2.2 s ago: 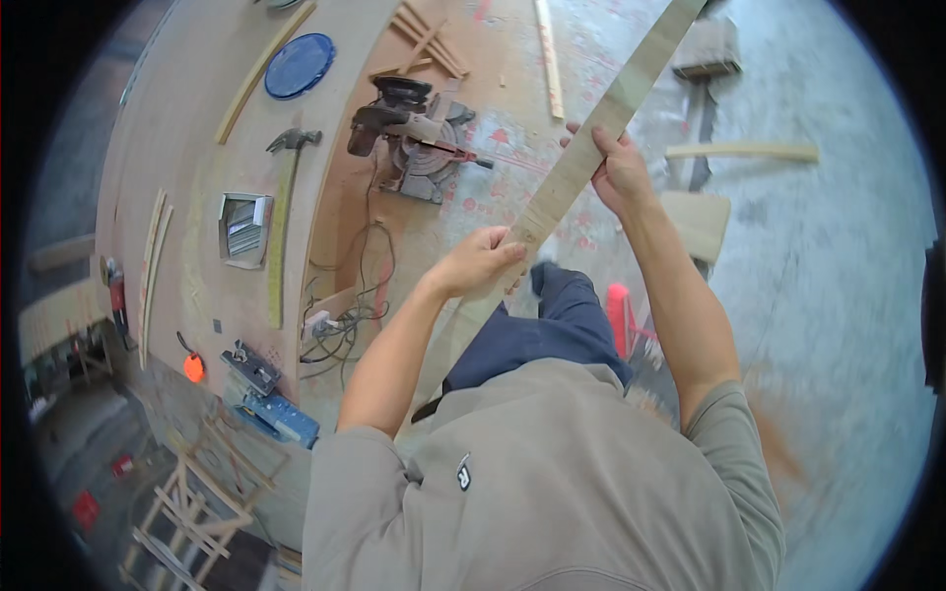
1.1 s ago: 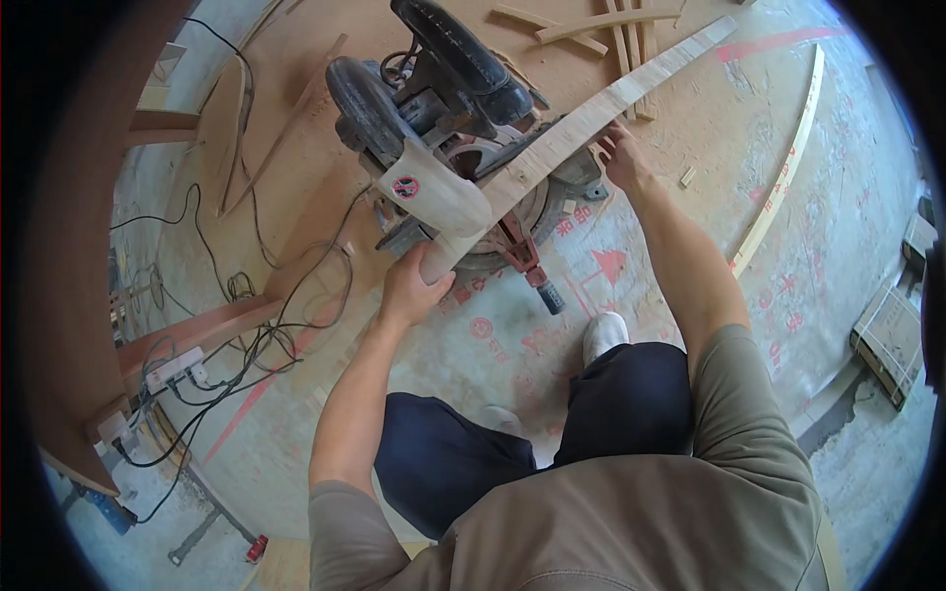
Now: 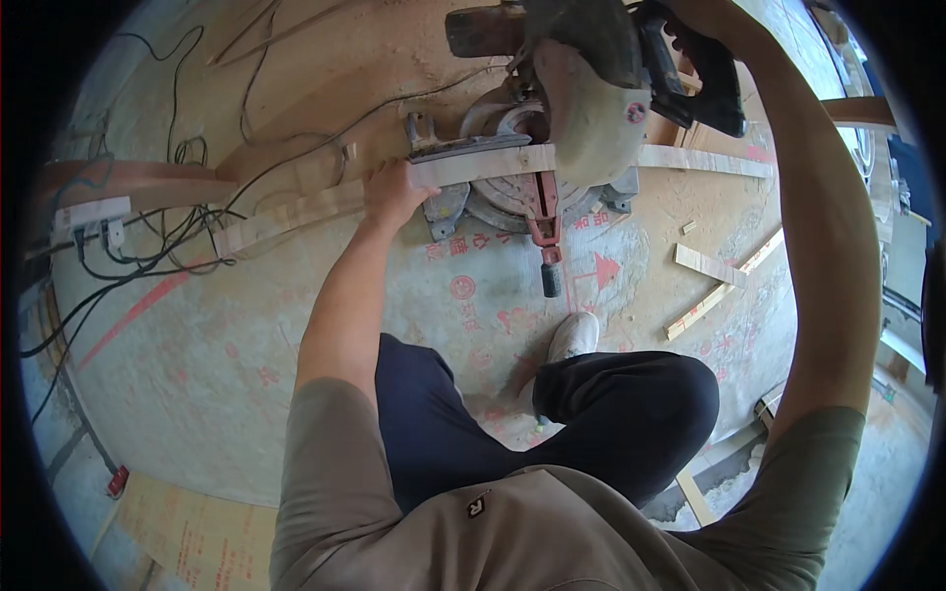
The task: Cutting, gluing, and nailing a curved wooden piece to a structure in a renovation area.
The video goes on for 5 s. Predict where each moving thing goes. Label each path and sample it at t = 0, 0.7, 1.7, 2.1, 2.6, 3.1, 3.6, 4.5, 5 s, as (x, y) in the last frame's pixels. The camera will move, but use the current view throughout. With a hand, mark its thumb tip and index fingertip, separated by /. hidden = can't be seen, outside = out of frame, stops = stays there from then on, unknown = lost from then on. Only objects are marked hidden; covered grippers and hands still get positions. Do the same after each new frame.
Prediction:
long plywood strip: (466, 167) (356, 196) stops
miter saw: (569, 111) (556, 152) (557, 156) (556, 158) (552, 158) (553, 156) (554, 159) (549, 156) (548, 153)
right hand: outside/(670, 2) (698, 157)/(670, 145) (698, 165)/(668, 150) (698, 166)/(670, 152) (695, 168)/(670, 155) (699, 158)/(670, 148) (697, 169)/(671, 156) (690, 174)/(666, 162) (698, 154)/(669, 144)

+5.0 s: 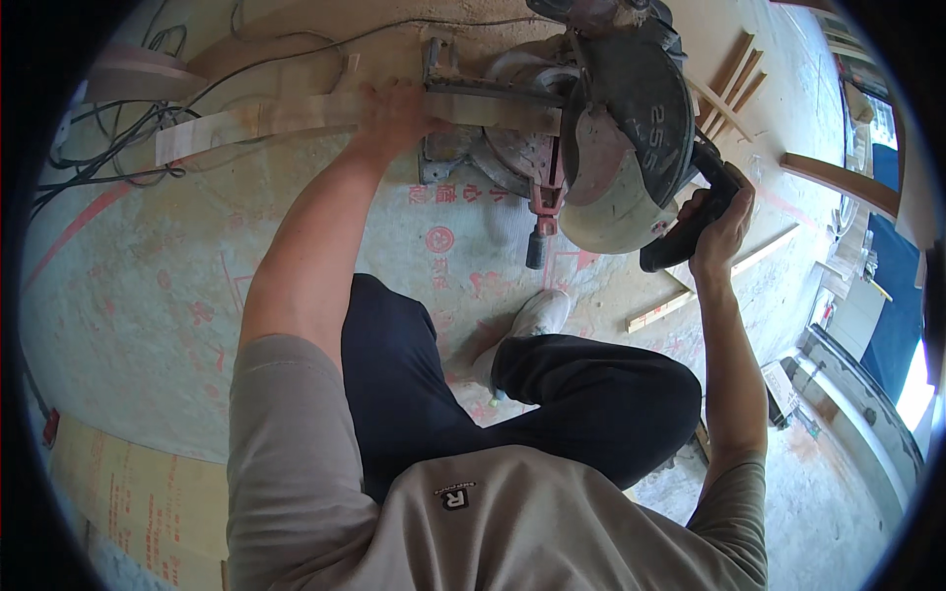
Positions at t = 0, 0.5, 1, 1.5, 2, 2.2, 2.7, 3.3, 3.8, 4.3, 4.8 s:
long plywood strip: (355, 109) (351, 111) (352, 110) (354, 110) (355, 112) (349, 117) (320, 226) hidden hidden hidden hidden
miter saw: (594, 126) (591, 130) (594, 132) (593, 135) (586, 136) (589, 126) (616, 88) (582, 139) stops
left hand: (444, 126)/(417, 103) (445, 126)/(419, 101) (445, 126)/(418, 101) (443, 125)/(419, 104) (445, 125)/(419, 101) (436, 130)/(412, 96) (350, 264)/(284, 237) unknown
right hand: (752, 190)/(721, 167) (747, 195)/(718, 172) (751, 194)/(722, 170) (748, 198)/(721, 175) (718, 218)/(700, 187) (742, 195)/(714, 172) (747, 74)/(776, 58) unknown

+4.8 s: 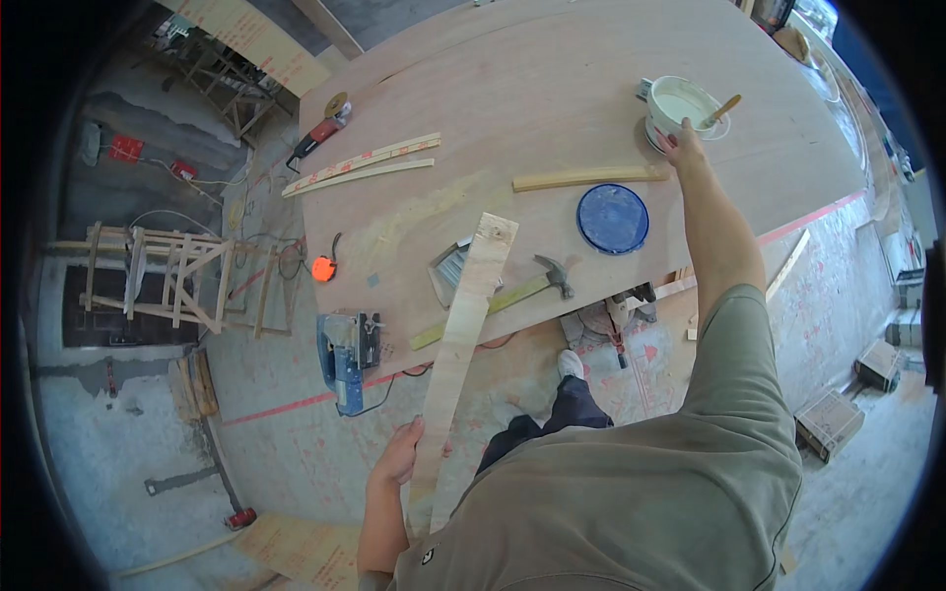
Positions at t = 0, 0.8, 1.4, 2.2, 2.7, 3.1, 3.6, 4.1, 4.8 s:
long plywood strip: (457, 352) (392, 397) (322, 393) (336, 357) (348, 355) (348, 354) (357, 360) (356, 355) (293, 376)
white glue bucket: (681, 114) (455, 167) (399, 242) (366, 258) stops
wooden-handled glue brush: (720, 112) (720, 112) (720, 112) (447, 210) (447, 210) (429, 238) (401, 219) (415, 243) (408, 246)
left hand: (418, 416)/(445, 426) (383, 434)/(415, 435) (319, 438)/(346, 436) (322, 377)/(350, 384) (334, 372)/(358, 362) (339, 399)/(361, 374) (354, 407)/(366, 390) (349, 402)/(362, 386) (300, 446)/(311, 429)
right hand: (683, 116)/(679, 129) (492, 168)/(491, 169) (423, 240)/(431, 239) (379, 225)/(388, 222) (414, 211)/(421, 224) (433, 236)/(428, 246) (392, 224)/(390, 227) (401, 238)/(412, 237) (302, 197)/(296, 164)

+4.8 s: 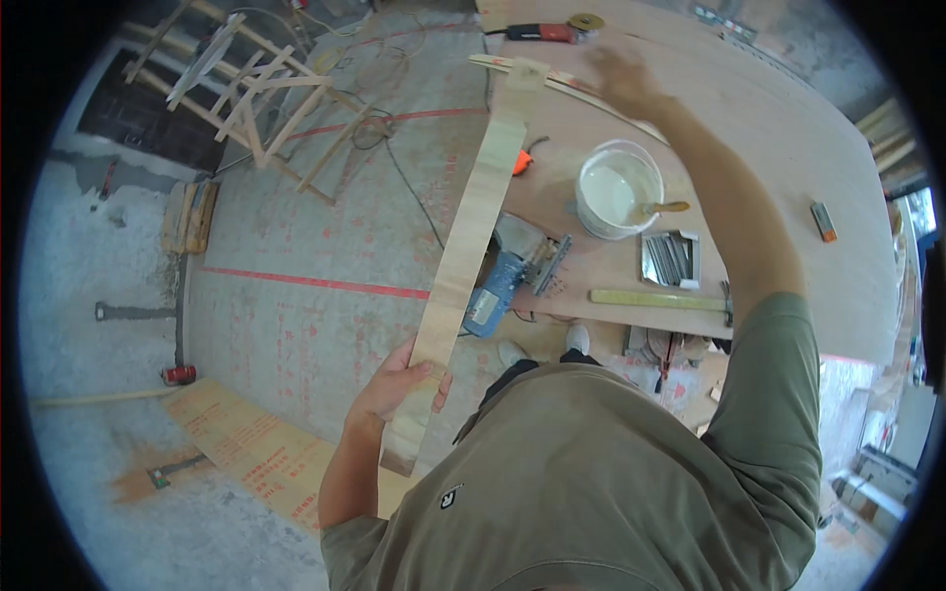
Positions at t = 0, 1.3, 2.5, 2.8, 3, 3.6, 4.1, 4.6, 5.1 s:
long plywood strip: (460, 266) (563, 221) (553, 257) (555, 255) (556, 253) (559, 251) (557, 251) stops
wooden-handled glue brush: (659, 208) (654, 204) (653, 175) (659, 142) (626, 213) (653, 144) (666, 101) (651, 134) (652, 132)
left hand: (433, 362)/(445, 342) (536, 239)/(562, 251) (498, 310)/(519, 329) (497, 311)/(518, 329) (496, 312)/(517, 329) (496, 315)/(513, 330) (492, 319)/(510, 334) stops
right hand: (578, 86)/(584, 51) (655, 209)/(666, 190) (677, 177)/(671, 178) (672, 146)/(669, 147) (639, 205)/(638, 206) (661, 145)/(661, 144) (684, 99)/(680, 100) (662, 133)/(660, 132) (666, 133)/(666, 136)

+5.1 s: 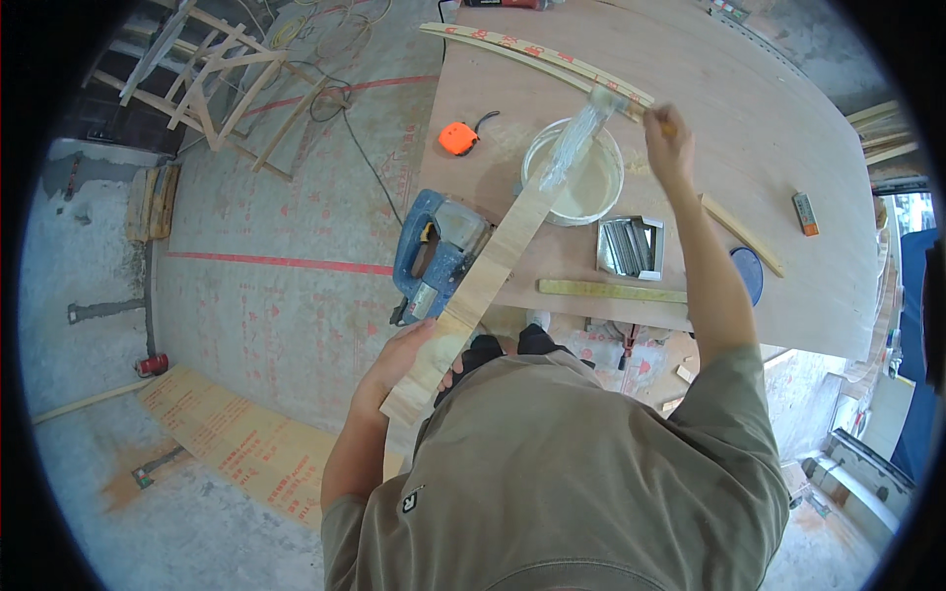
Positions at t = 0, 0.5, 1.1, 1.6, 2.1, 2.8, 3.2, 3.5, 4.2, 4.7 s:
long plywood strip: (504, 248) (507, 248) (505, 252) (506, 250) (514, 228) (527, 211) (531, 204) stops
wooden-handled glue brush: (633, 112) (663, 100) (625, 130) (611, 151) (623, 186) (635, 193) (633, 190) (598, 205) (583, 190) (590, 171)
left hand: (433, 320)/(456, 336) (435, 315)/(458, 331) (436, 314)/(460, 332) (438, 311)/(468, 329) (455, 286)/(488, 301) (450, 283)/(492, 293) (463, 278)/(500, 290) (467, 276)/(505, 288) stops
right hand: (648, 115)/(648, 118) (676, 107)/(674, 108) (634, 140)/(633, 145) (623, 164)/(622, 163) (635, 184)/(638, 184) (671, 212)/(663, 217) (664, 216)/(658, 211) (625, 212)/(617, 208) (588, 193)/(591, 194) (607, 181)/(604, 180)

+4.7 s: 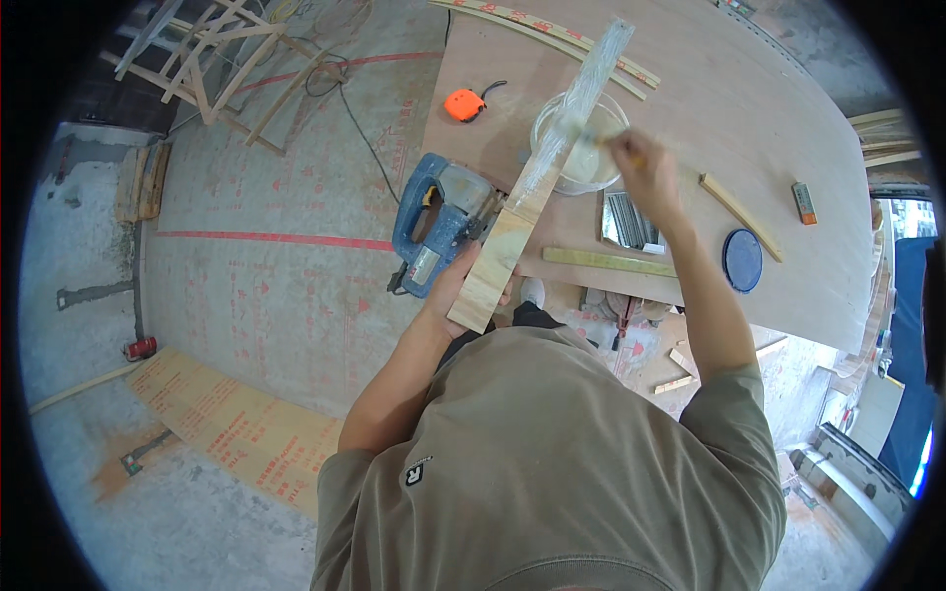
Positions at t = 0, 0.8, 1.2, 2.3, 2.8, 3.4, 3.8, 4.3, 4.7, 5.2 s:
long plywood strip: (541, 170) (543, 171) (544, 166) (544, 154) (546, 142) stops
wooden-handled glue brush: (599, 139) (579, 214) (629, 68) (629, 152) (639, 153) (634, 167) (585, 184) (603, 117) (563, 179) (574, 198)
left hand: (474, 241)/(513, 250) (474, 243)/(505, 254) (476, 243)/(509, 251) (477, 221)/(506, 232) (475, 208)/(512, 213) (475, 210)/(514, 214) (477, 218)/(513, 215) stops
right hand: (616, 149)/(612, 148) (594, 212)/(591, 209) (639, 74)/(638, 72) (650, 152)/(646, 148) (664, 142)/(658, 156) (660, 190)/(655, 186) (613, 186)/(604, 189) (621, 122)/(613, 126) (586, 179)/(580, 187) (594, 204)/(589, 207)

